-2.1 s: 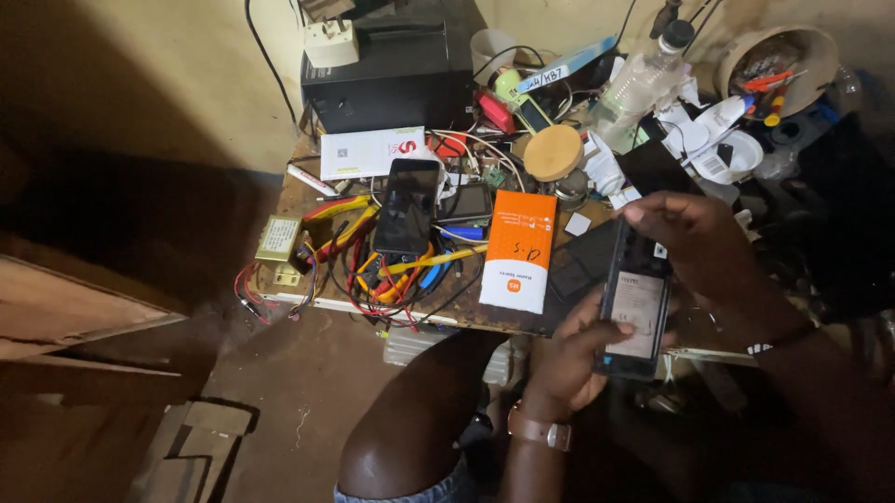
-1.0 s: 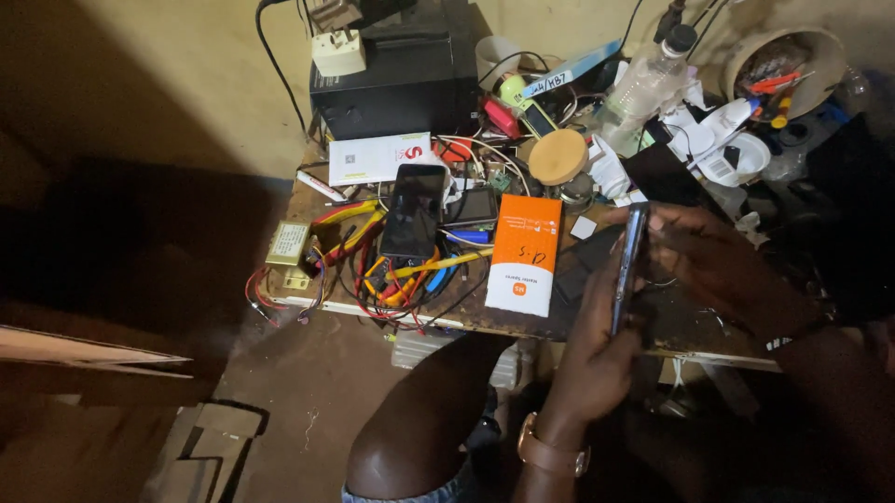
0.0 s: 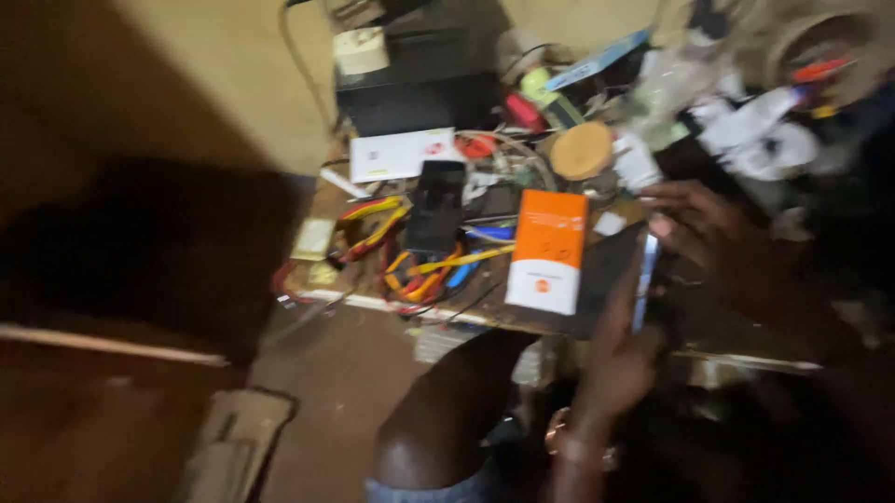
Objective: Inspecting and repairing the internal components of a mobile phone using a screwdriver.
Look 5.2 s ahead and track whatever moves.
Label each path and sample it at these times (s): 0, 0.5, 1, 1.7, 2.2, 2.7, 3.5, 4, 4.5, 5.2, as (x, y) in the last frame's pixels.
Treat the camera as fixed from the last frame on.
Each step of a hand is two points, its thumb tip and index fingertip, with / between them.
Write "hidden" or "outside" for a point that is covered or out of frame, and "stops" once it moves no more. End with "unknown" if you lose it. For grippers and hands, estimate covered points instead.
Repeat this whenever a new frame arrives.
phone body with battery and circuit board: (643, 279) (617, 286) (613, 281) (546, 267) (515, 273) (520, 275) (523, 271) stops
black plastic phone back frame: (647, 279) (640, 291) (693, 275) (607, 272) (577, 272) (577, 272) (581, 272) stops
left hand: (660, 334)/(653, 240) (608, 280)/(622, 250) (608, 285)/(609, 246) (524, 277)/(538, 240) (533, 294)/(524, 258) (536, 294)/(530, 268) (546, 295)/(545, 273) (545, 309)/(534, 273) (546, 304)/(533, 267) (553, 308)/(542, 250)
right hand: (657, 226)/(645, 199) (632, 231)/(631, 204) (685, 198)/(652, 190) (627, 219)/(614, 216) (652, 234)/(652, 232) (639, 253)/(646, 254) (618, 251)/(610, 255) (620, 255)/(617, 249) (607, 269)/(607, 268) (602, 270)/(605, 271)

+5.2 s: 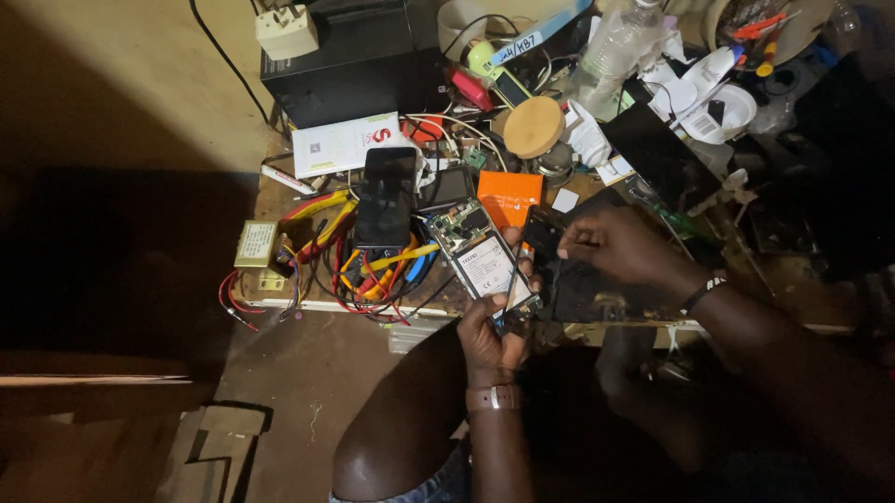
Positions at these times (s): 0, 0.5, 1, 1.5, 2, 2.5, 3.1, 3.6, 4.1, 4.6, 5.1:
phone body with battery and circuit board: (484, 261) (481, 261) (483, 262) (482, 262) (482, 263) (482, 262) (489, 263) (502, 262) (517, 263) (508, 254) (563, 240)
black plastic phone back frame: (543, 257) (541, 258) (541, 259) (541, 259) (541, 259) (540, 259) (549, 260) (567, 263) (597, 251) (614, 249) (577, 247)
left hand: (511, 298)/(496, 239) (509, 289)/(494, 251) (513, 287)/(496, 245) (508, 287)/(490, 245) (508, 287)/(494, 241) (507, 288)/(493, 243) (506, 300)/(502, 238) (523, 298)/(516, 239) (487, 269)/(528, 234) (506, 261)/(480, 220) (533, 253)/(530, 208)
right hand: (560, 252)/(563, 253) (565, 255)/(564, 251) (567, 257)/(558, 250) (567, 260)/(555, 257) (572, 260)/(558, 251) (575, 243)/(563, 243) (556, 223)/(540, 201) (567, 209)/(559, 206) (616, 182)/(600, 174) (627, 182)/(616, 183) (604, 199)/(588, 188)

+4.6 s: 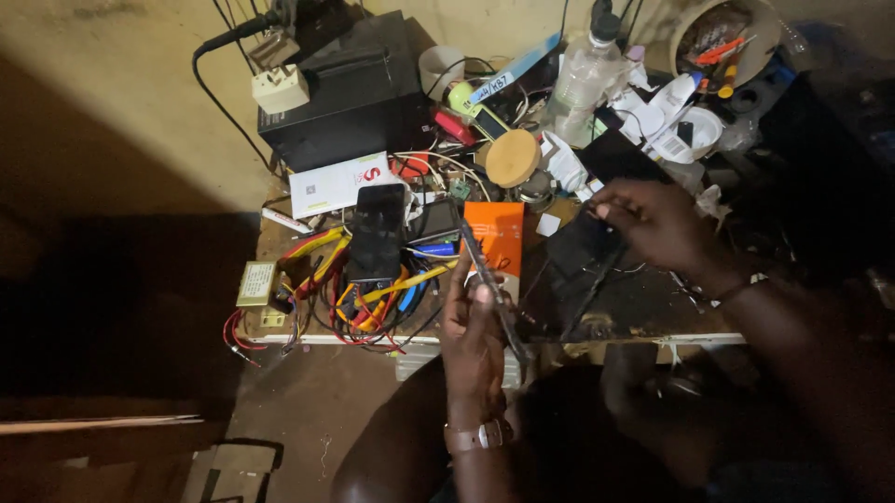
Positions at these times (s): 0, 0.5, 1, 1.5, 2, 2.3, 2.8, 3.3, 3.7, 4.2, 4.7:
phone body with battery and circuit board: (489, 284) (531, 270) (549, 272) (561, 275) (555, 278) (557, 279) (554, 282) (554, 284) (559, 284) (540, 292) (546, 284)
black plastic phone back frame: (590, 272) (556, 273) (560, 279) (572, 282) (563, 284) (565, 283) (561, 285) (560, 287) (562, 285) (537, 280) (541, 272)
left hand: (486, 291)/(463, 252) (504, 283)/(500, 242) (532, 281)/(547, 257) (545, 292)/(558, 267) (537, 298)/(554, 270) (539, 296)/(551, 273) (541, 296)/(555, 274) (543, 294)/(553, 272) (544, 291)/(557, 274) (461, 291)/(460, 274) (473, 295)/(474, 266)
right hand: (600, 209)/(590, 209) (581, 224)/(565, 215) (584, 243)/(570, 236) (590, 252)/(573, 243) (586, 251)/(571, 242) (587, 250)/(571, 242) (583, 267)/(568, 250) (583, 263)/(564, 245) (586, 266)/(563, 251) (589, 262)/(572, 243) (602, 255)/(582, 237)

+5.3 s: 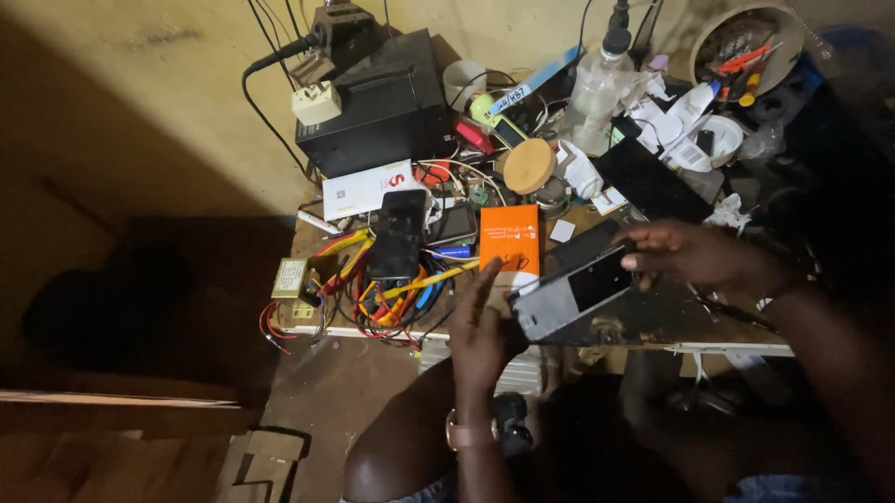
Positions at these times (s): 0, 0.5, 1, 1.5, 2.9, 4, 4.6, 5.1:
phone body with battery and circuit board: (572, 295) (574, 254) (565, 257) (553, 253) (558, 253) (551, 283) (553, 288) (549, 292)
black plastic phone back frame: (569, 284) (574, 250) (565, 255) (553, 251) (558, 251) (549, 275) stops
left hand: (493, 304)/(495, 264) (500, 296)/(511, 269) (498, 294)/(500, 276) (489, 296)/(493, 278) (504, 299)/(500, 297) (493, 295)/(504, 283) stops
right hand: (624, 262)/(605, 249) (633, 240)/(615, 225) (620, 259)/(604, 224) (590, 286)/(571, 207) (605, 248)/(601, 191) (599, 252)/(588, 256) (592, 263)/(575, 253) (570, 281)/(553, 262)

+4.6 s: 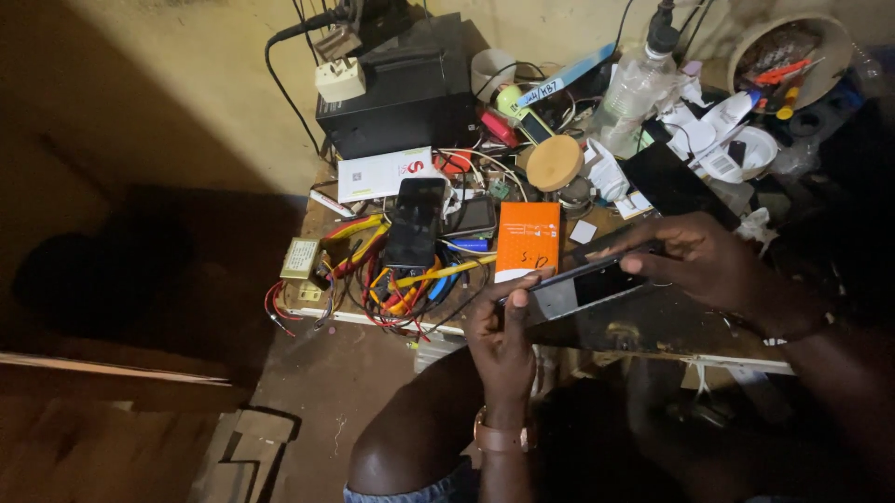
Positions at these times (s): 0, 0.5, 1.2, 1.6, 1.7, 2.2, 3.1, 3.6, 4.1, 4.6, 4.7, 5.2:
phone body with battery and circuit board: (582, 288) (580, 291) (575, 299) (576, 286) (575, 288) (567, 288) (569, 264) (595, 275) (600, 287) (598, 288) (598, 291) (624, 301)
black plastic phone back frame: (580, 277) (581, 277) (574, 285) (574, 275) (573, 276) (567, 278) (570, 265) (600, 278) (607, 292) (602, 291) (600, 291) (624, 296)
left hand: (520, 293)/(533, 285) (522, 295)/(534, 285) (528, 298)/(542, 291) (509, 294)/(519, 285) (507, 294)/(518, 286) (500, 296)/(513, 287) (525, 286)/(512, 263) (584, 309)/(564, 277) (586, 304)/(586, 277) (582, 300)/(593, 286) (580, 303)/(604, 302) (576, 307)/(672, 313)
right hand: (622, 265)/(604, 254) (601, 281)/(584, 260) (593, 288)/(586, 289) (627, 276)/(614, 243) (633, 265)/(622, 250) (628, 262)/(622, 252) (637, 235)/(627, 230) (634, 238)/(618, 204) (620, 242)/(602, 231) (617, 238)/(595, 216) (620, 236)/(595, 206) (628, 240)/(615, 219)

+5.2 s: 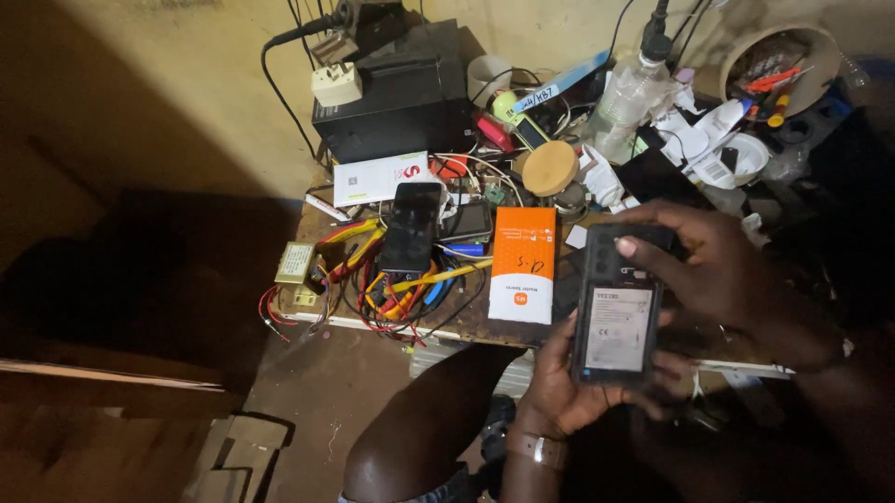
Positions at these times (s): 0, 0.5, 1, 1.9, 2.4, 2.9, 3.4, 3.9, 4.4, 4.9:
phone body with battery and circuit board: (622, 306) (626, 307) (627, 308) (620, 287) (596, 257) (547, 279) (527, 280) (517, 283) stops
black plastic phone back frame: (622, 300) (625, 302) (628, 303) (623, 287) (596, 260) (549, 281) (529, 283) (519, 287) stops
left hand: (574, 312)/(669, 317) (589, 305)/(616, 309) (601, 309)/(618, 301) (602, 324)/(607, 288) (586, 312)/(487, 266) (530, 296)/(542, 256) (503, 304)/(509, 254) (493, 295)/(508, 266) (490, 298)/(515, 285) (491, 300)/(516, 282)
right hand: (626, 245)/(613, 224) (615, 251)/(607, 241) (605, 278)/(604, 254) (628, 294)/(604, 251) (650, 283)/(637, 211) (703, 297)/(709, 263) (793, 315)/(797, 302) (677, 317)/(683, 304) (634, 312)/(603, 288) (626, 319)/(599, 291)

